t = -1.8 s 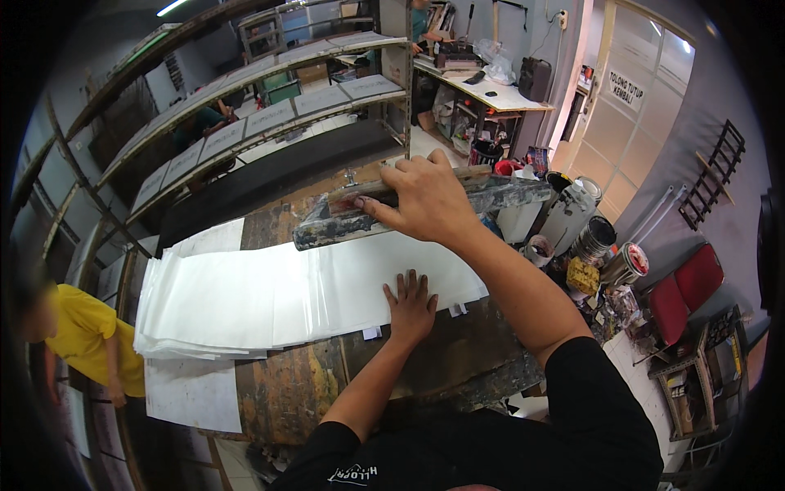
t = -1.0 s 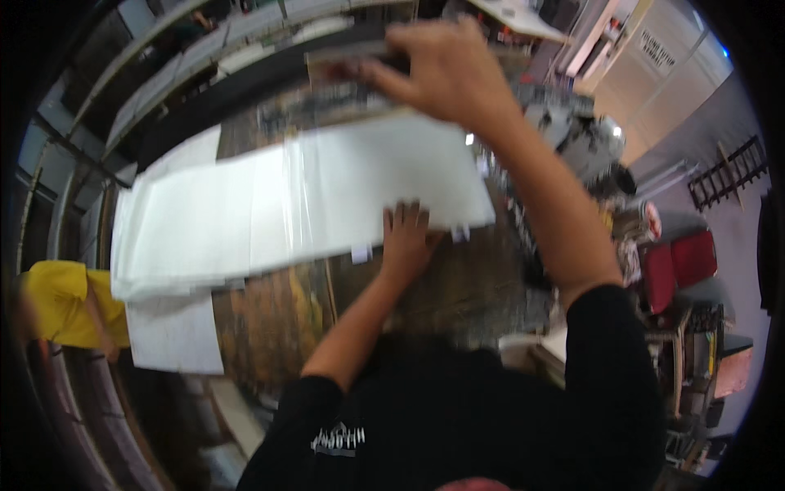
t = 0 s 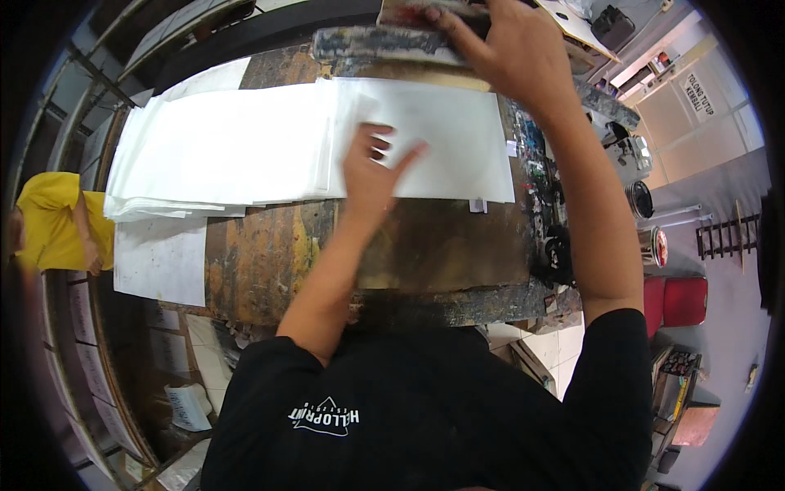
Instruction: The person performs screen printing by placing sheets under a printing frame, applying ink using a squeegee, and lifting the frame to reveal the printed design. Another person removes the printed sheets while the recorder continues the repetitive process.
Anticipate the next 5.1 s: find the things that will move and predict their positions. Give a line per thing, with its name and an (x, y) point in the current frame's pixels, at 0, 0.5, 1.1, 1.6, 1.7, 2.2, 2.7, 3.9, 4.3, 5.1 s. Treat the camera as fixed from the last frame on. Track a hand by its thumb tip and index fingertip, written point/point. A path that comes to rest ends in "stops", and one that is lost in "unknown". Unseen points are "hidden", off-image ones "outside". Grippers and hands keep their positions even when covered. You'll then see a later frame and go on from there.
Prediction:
ink-stained screen printing frame: (454, 55) (443, 139) (431, 134) (440, 104) (446, 85) (432, 29) (472, 44) (436, 87) (437, 139) (435, 128)
wooden squeegee: (460, 18) (440, 207) (431, 76) (452, 112) (464, 74) outside (472, 14) (450, 67) (438, 201) (443, 173)
white sheet: (420, 141) (420, 141) (420, 141) (420, 141) (420, 141) (400, 112) (261, 145) (261, 145) (261, 145) hidden
white sheet: hidden hidden hidden hidden hidden hidden (423, 141) (423, 158) stops
left hand: (420, 148)/(365, 113) (381, 245)/(341, 197) (379, 249)/(336, 194) (382, 175)/(323, 131) (394, 167)/(336, 121) (364, 159)/(324, 132) (448, 191)/(446, 162) (376, 139)/(330, 110) (374, 247)/(339, 200) (380, 230)/(338, 185)
right hand: (429, 17)/(475, 18) (423, 224)/(422, 201) (408, 79)/(419, 72) (443, 132)/(458, 112) (440, 80)/(462, 67) outside outside/(467, 21) (421, 71)/(449, 56) (420, 214)/(416, 187) (424, 173)/(439, 159)

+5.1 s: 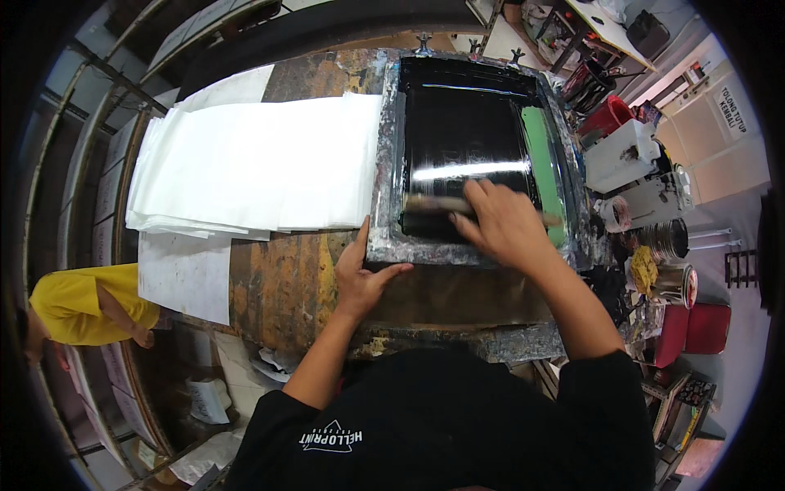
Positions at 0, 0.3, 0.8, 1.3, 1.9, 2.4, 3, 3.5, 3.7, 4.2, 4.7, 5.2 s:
ink-stained screen printing frame: (472, 157) (488, 125) (456, 54) (522, 83) (532, 67) (500, 78) (472, 167) (471, 165) (478, 165) (502, 117) (476, 65) (497, 158)
wooden squeegee: (478, 209) (515, 119) (504, 21) (519, 46) (464, 1) (474, 155) (472, 204) (471, 102) (482, 192) (530, 92) (507, 31) (505, 192)
white sheet: (458, 196) (458, 196) (426, 159) (277, 174) (277, 174) (277, 174) (277, 174) hidden hidden hidden hidden hidden
white sheet: hidden hidden hidden (468, 174) (474, 166) (476, 182) (476, 182) (476, 182) (476, 182) (476, 182) (401, 158) (276, 148)
left hand: (409, 265)/(366, 214) (422, 205)/(355, 145) (364, 192)/(330, 166) (495, 221)/(491, 189) (504, 221)/(505, 195) (472, 187)/(452, 159) (406, 279)/(367, 224) (406, 281)/(364, 223) (408, 269)/(367, 216) (429, 236)/(386, 184) (317, 197)/(292, 172) (411, 228)/(371, 164)
right hand: (459, 208)/(475, 192) (488, 122)/(516, 100) (467, 10)/(511, 5) (476, 27)/(523, 52) outside/(540, 54) (459, 12)/(523, 45) (454, 219)/(455, 194) (444, 108)/(457, 99) (455, 194)/(471, 177) (497, 85)/(529, 72) (495, 10)/(535, 45) (470, 203)/(492, 162)

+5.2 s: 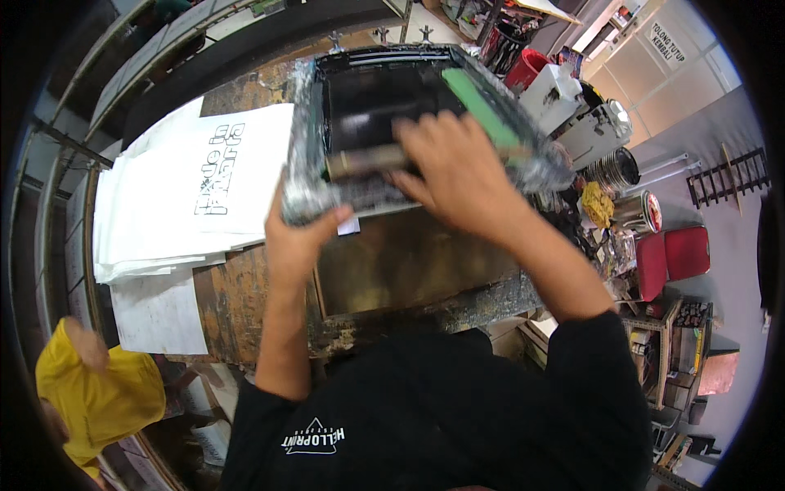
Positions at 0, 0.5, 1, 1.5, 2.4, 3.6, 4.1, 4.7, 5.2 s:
ink-stained screen printing frame: (411, 129) (401, 149) (396, 136) (380, 90) (396, 61) (380, 46) (403, 146) (396, 146) (396, 127)
wooden squeegee: (423, 157) (395, 133) (398, 122) (411, 82) (394, 19) hidden (417, 222) (383, 77) (417, 156)
white sheet: hidden hidden hidden (359, 175) (203, 193) (161, 352) stops
white sheet: hidden hidden hidden hidden (387, 150) (388, 148) hidden hidden (373, 209)
left hand: (346, 214)/(299, 166) (362, 272)/(310, 227) (362, 264)/(308, 218) (363, 203)/(299, 171) (299, 202)/(276, 172) (436, 182)/(421, 153) (360, 265)/(313, 225) (361, 272)/(309, 225) (334, 210)/(278, 178)
right hand: (393, 176)/(405, 133) (376, 148)/(378, 131) (376, 133)/(390, 121) (393, 88)/(412, 69) (358, 8)/(412, 25) outside/(404, 9) (403, 239)/(397, 214) (359, 85)/(367, 74) (401, 169)/(415, 146)

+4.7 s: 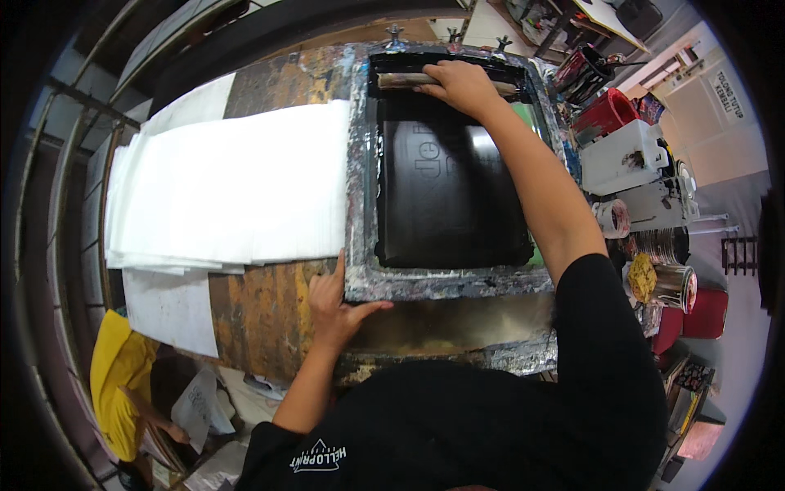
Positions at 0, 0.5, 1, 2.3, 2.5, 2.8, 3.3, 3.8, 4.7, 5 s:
ink-stained screen printing frame: (451, 174) (468, 185) (470, 84) (513, 89) (471, 70) (474, 168) (451, 178) (453, 180) (467, 71) (479, 115)
wooden squeegee: (446, 83) (487, 234) (511, 28) (402, 4) (464, 97) (493, 158) (449, 167) (449, 122) (492, 18) (517, 54)
white sheet: hidden (421, 284) (434, 185) (171, 388) stops
white sheet: hidden hidden hidden (442, 182) (443, 182) (449, 258) hidden hidden (442, 187) (343, 206)
left hand: (390, 308)/(341, 249) (374, 265)/(310, 208) (425, 250)/(377, 202) (487, 236)/(484, 204) (494, 238)/(489, 204) (387, 245)/(322, 176) (388, 304)/(342, 249) (386, 300)/(339, 248) (416, 229)/(366, 182) (257, 230)/(224, 212)
right hand: (418, 89)/(429, 76) (464, 245)/(488, 220) (481, 15)/(525, 10) outside/(555, 63) outside/(537, 39) (467, 167)/(494, 132) (428, 184)/(430, 159) (418, 130)/(433, 115) outside/(551, 41) (477, 29)/(540, 71)

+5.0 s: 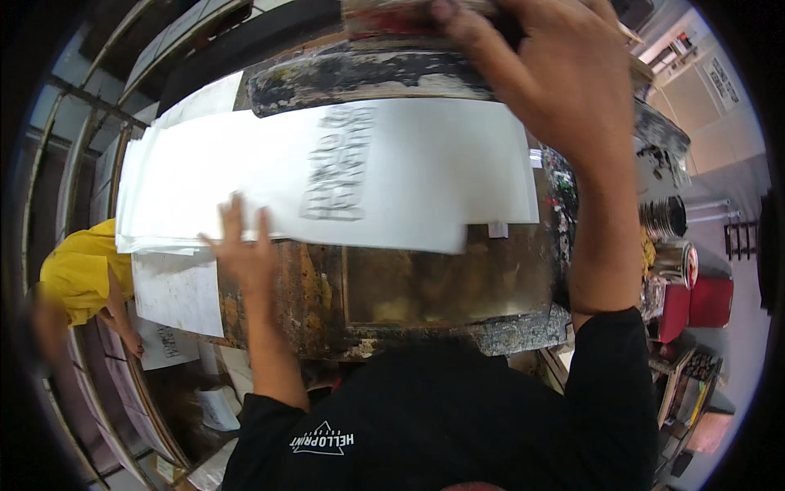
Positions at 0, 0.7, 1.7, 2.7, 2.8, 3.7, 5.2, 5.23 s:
ink-stained screen printing frame: (448, 71) (470, 56) (452, 154) (473, 152) (477, 136) (455, 98) (466, 46) (467, 42)
wooden squeegee: (472, 22) outside (454, 235) (478, 208) (489, 137) (482, 64) (387, 0) outside
white sheet: (343, 172) (162, 357) (162, 357) (162, 357) (162, 357) hidden hidden hidden
white sheet: (497, 172) (445, 155) hidden hidden (443, 221) (428, 174) (253, 180) (253, 180)
white sheet: hidden hidden hidden hidden hidden hidden (484, 200) (471, 180)
left hand: (264, 206)/(234, 190) (478, 198)/(475, 174) (392, 274)/(346, 222) (372, 237)/(324, 191) (362, 209)/(300, 162) (405, 223)/(367, 192) (435, 204)/(418, 158) (458, 220)/(446, 174)
right hand: (435, 5)/(498, 35) outside/(501, 24) (439, 251)/(434, 223) (446, 215)/(467, 186) (449, 157)/(478, 131) (453, 55)/(484, 34) outside/(494, 30) outside/(493, 25)

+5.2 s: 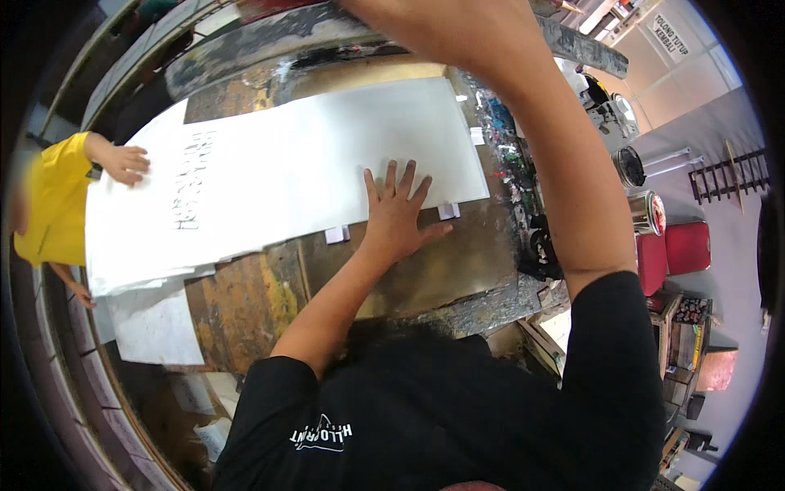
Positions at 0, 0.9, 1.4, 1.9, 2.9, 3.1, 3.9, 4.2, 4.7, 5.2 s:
ink-stained screen printing frame: (368, 27) (396, 141) (388, 148) (387, 144) (353, 30) (380, 54) (373, 12) (358, 22) (395, 141) (388, 148)
wooden squeegee: (288, 5) (413, 209) (374, 81) (399, 167) (364, 60) (348, 18) outside outside (414, 189) (378, 90)
white sheet: (386, 150) hidden hidden hidden (335, 130) (259, 183) (283, 124) (283, 124) (283, 124) hidden
white sheet: hidden hidden hidden hidden (445, 151) (445, 151) (397, 123) (389, 137) hidden hidden
left hand: (408, 204)/(388, 162) (347, 258)/(295, 212) (355, 277)/(296, 228) (354, 265)/(295, 220) (247, 176)/(221, 158) (181, 208)/(156, 197) (457, 214)/(423, 160) (469, 226)/(437, 167) (342, 248)/(289, 199) (357, 276)/(297, 228)
right hand: outside/(393, 6) (395, 227)/(389, 198) (350, 94)/(359, 80) (378, 181)/(388, 157) outside (330, 1)/(397, 14) outside outside (390, 206)/(387, 173) (354, 105)/(361, 91)

